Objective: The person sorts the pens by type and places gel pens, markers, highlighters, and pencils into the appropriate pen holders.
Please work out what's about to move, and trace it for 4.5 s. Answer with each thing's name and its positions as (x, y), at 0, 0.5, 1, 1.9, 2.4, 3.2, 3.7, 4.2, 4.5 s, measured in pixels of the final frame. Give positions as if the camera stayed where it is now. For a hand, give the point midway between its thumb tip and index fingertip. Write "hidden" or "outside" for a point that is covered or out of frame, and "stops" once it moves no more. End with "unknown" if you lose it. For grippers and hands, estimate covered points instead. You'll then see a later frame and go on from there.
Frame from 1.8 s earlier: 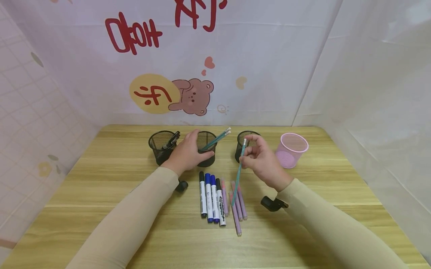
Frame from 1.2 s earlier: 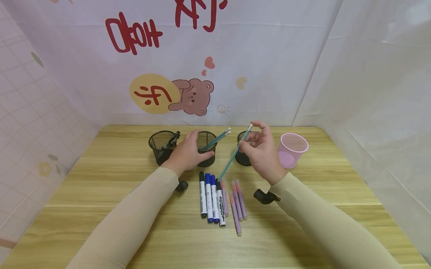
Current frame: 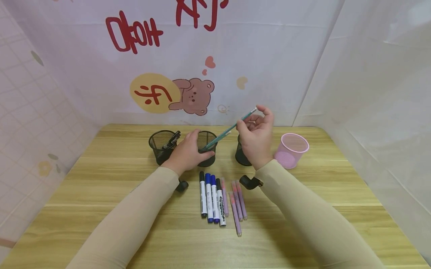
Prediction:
teal pencil with white eraser: (231, 129) (224, 134) (222, 136) (215, 142) stops
right hand: (248, 113) (240, 118) (238, 121) (237, 132) (243, 133) (251, 134) (251, 137) stops

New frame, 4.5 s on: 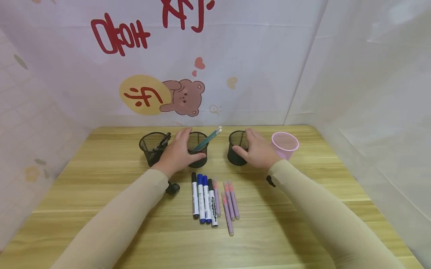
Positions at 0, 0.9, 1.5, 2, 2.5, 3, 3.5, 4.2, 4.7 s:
white marker with black cap and black end: (195, 196) (195, 196) (195, 196) (195, 196) (189, 198) (182, 197) (187, 186) (214, 153) (229, 137)
left hand: (199, 141) (199, 172) (192, 184) (196, 182) (196, 183) (195, 182) (200, 170) (223, 139) (237, 124)

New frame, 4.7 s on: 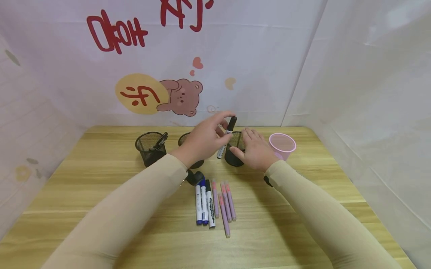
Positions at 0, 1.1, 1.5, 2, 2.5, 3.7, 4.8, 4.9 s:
white marker with black cap and black end: (226, 137) (237, 133) (236, 138) (233, 145) stops
white marker with blue cap: (199, 201) (199, 201) (199, 201) (199, 201) (199, 201) (197, 200) (194, 189) (195, 187)
left hand: (235, 125) (241, 120) (241, 125) (240, 132) (229, 150) (202, 184) (204, 171) (206, 169)

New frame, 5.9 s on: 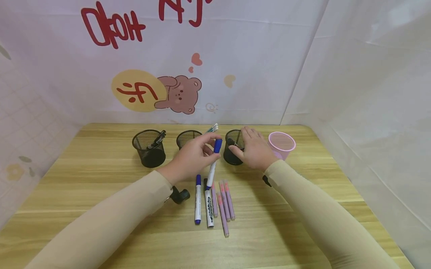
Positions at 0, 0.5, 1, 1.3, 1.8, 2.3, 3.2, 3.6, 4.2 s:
white marker with blue cap: (214, 164) (223, 152) (231, 137) (233, 125) (238, 125) (237, 134) (239, 141) stops
left hand: (223, 147) (232, 135) (239, 120) (241, 109) (243, 107) (242, 118) (241, 130) (236, 141) (214, 168)

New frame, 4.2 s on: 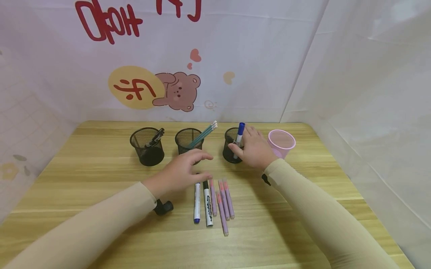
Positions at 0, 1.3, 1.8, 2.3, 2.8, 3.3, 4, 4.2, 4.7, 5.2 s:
white marker with blue cap: (197, 199) (195, 198) (192, 194) (201, 181) (212, 167) (223, 146) (223, 119) (226, 122) (230, 129) (232, 136)
left hand: (213, 167) (202, 183) (201, 179) (209, 164) (217, 150) (224, 128) (218, 106) (221, 108) (225, 116) (228, 124)

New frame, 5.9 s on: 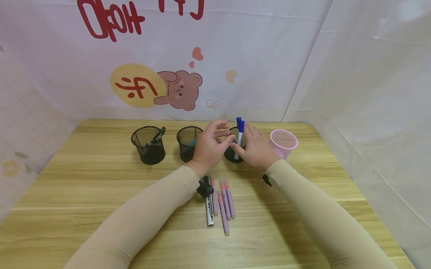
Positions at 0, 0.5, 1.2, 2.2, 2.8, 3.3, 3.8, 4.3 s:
black-capped white marker with bold lettering: (209, 203) (209, 203) (209, 203) (202, 202) (201, 196) (203, 187) (206, 181) (212, 172)
left hand: (232, 129) (227, 137) (210, 176) (209, 185) (208, 178) (209, 168) (211, 160) (212, 153)

